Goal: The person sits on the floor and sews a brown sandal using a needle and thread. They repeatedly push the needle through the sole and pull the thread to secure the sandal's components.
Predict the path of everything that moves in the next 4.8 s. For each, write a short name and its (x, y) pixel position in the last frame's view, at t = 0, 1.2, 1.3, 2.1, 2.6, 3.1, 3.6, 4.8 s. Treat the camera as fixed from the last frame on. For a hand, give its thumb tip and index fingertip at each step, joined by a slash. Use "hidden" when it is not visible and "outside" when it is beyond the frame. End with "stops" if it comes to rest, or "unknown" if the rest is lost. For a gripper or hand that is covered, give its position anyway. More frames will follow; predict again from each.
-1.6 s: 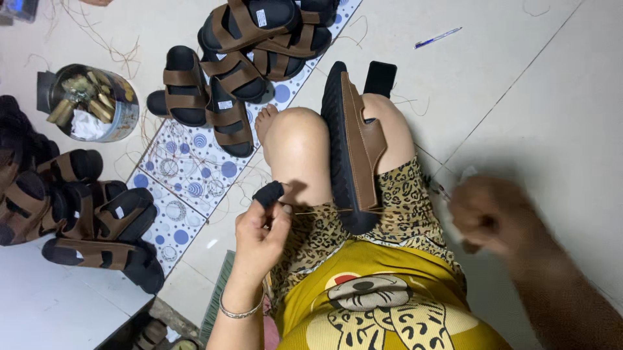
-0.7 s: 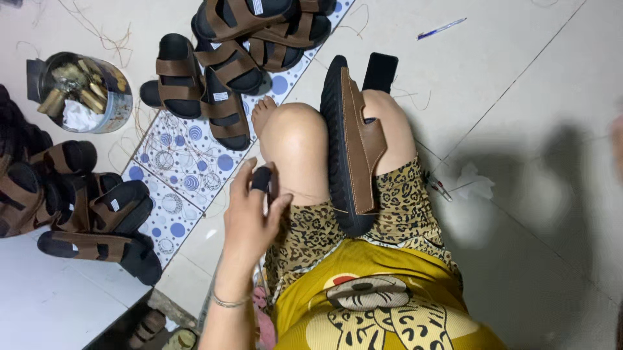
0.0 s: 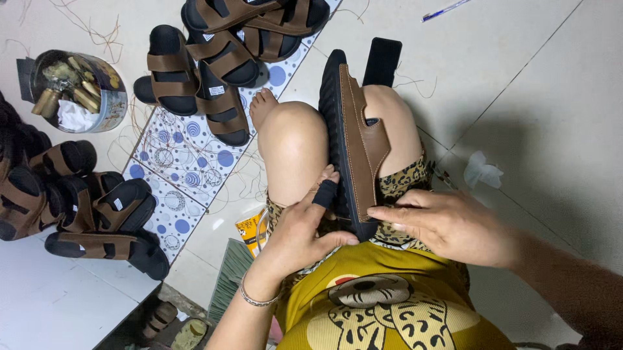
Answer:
sewing awl needle: (393, 217) (382, 211) (383, 209) (422, 212) (401, 212) (590, 148) (417, 255) (392, 210)
brown sewing thread: (343, 220) (345, 218) (336, 218) (383, 213) (382, 212) (335, 214) (328, 205) (334, 216)
left hand: (356, 242)/(335, 173) (347, 231)/(338, 207) (324, 253)/(333, 247) (380, 251)/(341, 182) (376, 235)/(346, 178) (348, 245)/(312, 230) (287, 179)/(297, 157) (341, 240)/(324, 179)
right hand: (404, 226)/(372, 211) (381, 216)/(366, 198) (380, 218)/(368, 196) (406, 221)/(402, 226) (402, 217)/(389, 208) (597, 98)/(584, 104) (401, 268)/(391, 261) (399, 223)/(373, 205)

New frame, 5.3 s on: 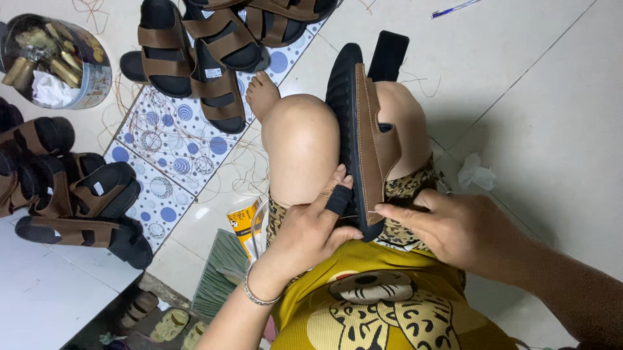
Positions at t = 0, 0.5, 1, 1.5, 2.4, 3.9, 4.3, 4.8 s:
sewing awl needle: (401, 210) (367, 205) (384, 210) (434, 203) hidden (482, 162) (399, 202) (399, 204)
brown sewing thread: (349, 217) (345, 211) (349, 218) (292, 207) (346, 222) (305, 193) (341, 211) (344, 212)
left hand: (363, 234)/(347, 179) (362, 224)/(348, 173) (335, 218)/(337, 214) (354, 241)/(339, 255) (328, 257)/(336, 251) (213, 161)/(201, 169) (356, 240)/(341, 169) (362, 235)/(344, 173)
right hand: (412, 223)/(382, 207) (369, 211)/(357, 184) (381, 218)/(368, 191) (432, 221)/(409, 199) (374, 207)/(383, 222) (470, 135)/(473, 107) (405, 220)/(376, 202) (407, 218)/(377, 202)

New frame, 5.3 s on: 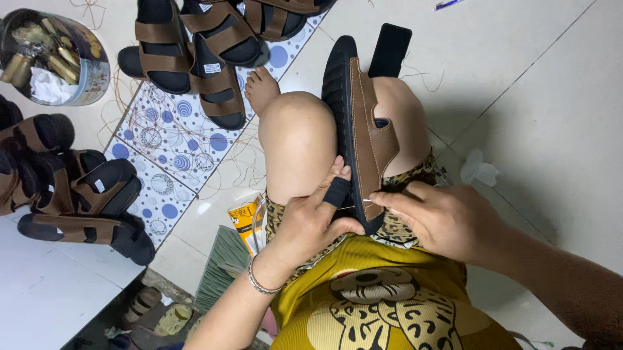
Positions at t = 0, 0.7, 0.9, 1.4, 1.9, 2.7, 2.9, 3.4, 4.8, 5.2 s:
sewing awl needle: (374, 200) (388, 199) (388, 200) (433, 203) (428, 190) (454, 179) (459, 177) hidden (368, 193) (383, 193)
brown sewing thread: (345, 207) (350, 204) (362, 204) (326, 200) (319, 200) (339, 223) (376, 203) (304, 171) (343, 202) (343, 203)
left hand: (366, 228)/(350, 169) (335, 215)/(344, 206) (362, 219)/(356, 210) (384, 250)/(375, 265) (395, 234)/(387, 247) (329, 250)/(310, 260) (292, 204)/(323, 196) (209, 112)/(230, 100) (363, 224)/(341, 166) (326, 215)/(322, 207)
right hand: (402, 207)/(377, 194) (386, 209)/(370, 182) (403, 209)/(379, 185) (407, 213)/(413, 218) (401, 202)/(395, 210) unknown

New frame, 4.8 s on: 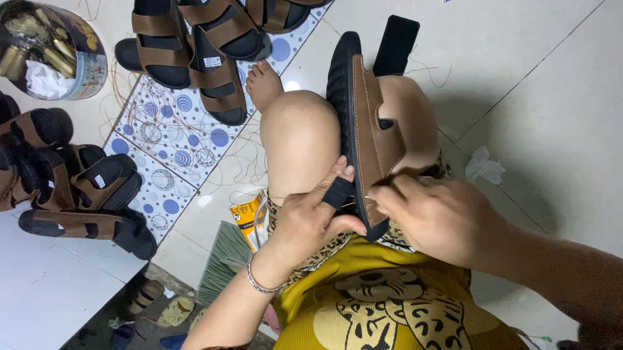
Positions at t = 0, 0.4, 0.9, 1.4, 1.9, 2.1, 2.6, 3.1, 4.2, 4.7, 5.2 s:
brown sandal with black sole: (364, 136) (369, 140) (371, 143) (371, 146) (370, 134) (379, 149) (370, 147) (367, 143) (369, 142) (366, 136) (372, 137)
sewing awl needle: (374, 196) (390, 197) (400, 201) (462, 205) (445, 197) (412, 212) (617, 137) (454, 220) (406, 188) (379, 190) (398, 186)
brown sewing thread: (349, 206) (348, 207) (383, 202) (378, 202) (329, 199) (322, 204) (343, 216) (316, 165) (292, 161) (303, 168) (314, 193)
left hand: (368, 228)/(347, 169) (331, 220)/(327, 211) (342, 227)/(353, 214) (332, 215)/(311, 216) (395, 225)/(395, 229) (387, 293)/(355, 285) (334, 241)/(323, 259) (259, 122)/(263, 123) (359, 231)/(334, 153) (372, 222)/(349, 155) (167, 164)/(183, 170)
right hand: (399, 199)/(384, 195) (390, 205)/(369, 178) (440, 212)/(406, 191) (433, 215)/(432, 222) (413, 205)/(404, 216) (381, 218)/(368, 216) outside (416, 224)/(411, 225) (421, 198)/(387, 184) (399, 196)/(383, 186) (392, 192)/(379, 164)

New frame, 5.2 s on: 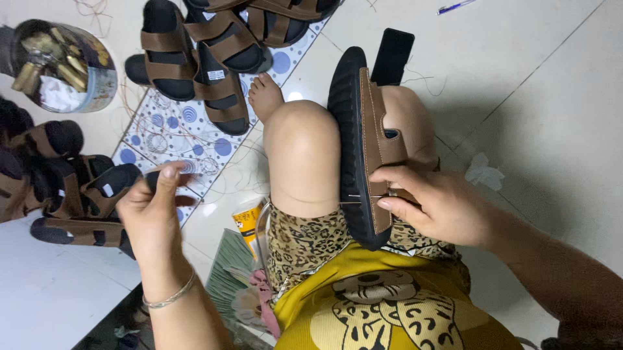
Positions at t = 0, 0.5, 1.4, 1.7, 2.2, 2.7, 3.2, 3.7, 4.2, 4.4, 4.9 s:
brown sandal with black sole: (364, 148) (371, 148) (367, 153) (364, 152) (366, 150) (365, 150) (369, 158) (373, 159) (368, 199) (366, 196) (368, 212)
sewing awl needle: (389, 193) (394, 193) (406, 195) (409, 188) (411, 185) (467, 189) (475, 209) (438, 248) (559, 194) (597, 177) (441, 271)
brown sewing thread: (311, 201) (352, 202) (332, 201) (323, 198) (335, 197) (380, 192) (369, 202) (403, 219) (382, 228) (359, 232) (321, 227)
left hand: (172, 174)/(187, 180) (330, 227)/(334, 225) (295, 200)/(283, 173) (291, 205)/(281, 216) (295, 210)/(288, 212) (308, 214)/(301, 210) (294, 216)/(275, 180) (401, 241)/(348, 186) (375, 271)/(341, 218) (349, 266)/(329, 279) (254, 184)/(257, 167)
right hand: (385, 200)/(371, 173) (390, 199)/(371, 173) (438, 210)/(393, 190) (431, 193)/(391, 189) (439, 189)/(390, 185) (478, 211)/(443, 190) (447, 208)/(453, 224) (412, 243)/(409, 246) (474, 177)/(468, 182) outside (420, 289)/(419, 287)

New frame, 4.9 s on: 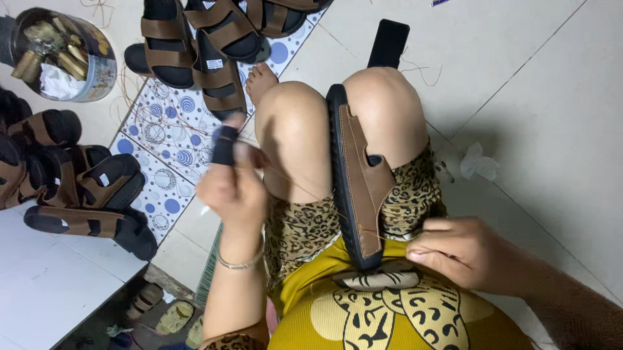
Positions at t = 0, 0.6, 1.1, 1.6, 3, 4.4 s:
sewing awl needle: (430, 239) (479, 178) (394, 210) (367, 212) (423, 206) (410, 207)
brown sewing thread: (311, 192) (299, 198) (336, 217) (339, 216) (372, 208) (351, 204)
left hand: (244, 147)/(248, 131) (203, 145)/(207, 155) (350, 241)/(334, 173) (354, 237)/(339, 174) (290, 193)/(272, 180) (342, 219)/(318, 229)
right hand: (410, 257)/(409, 256) (464, 142)/(465, 132) (396, 226)/(372, 209) (384, 221)/(374, 212) (399, 212)/(395, 216) (405, 208)/(395, 197)

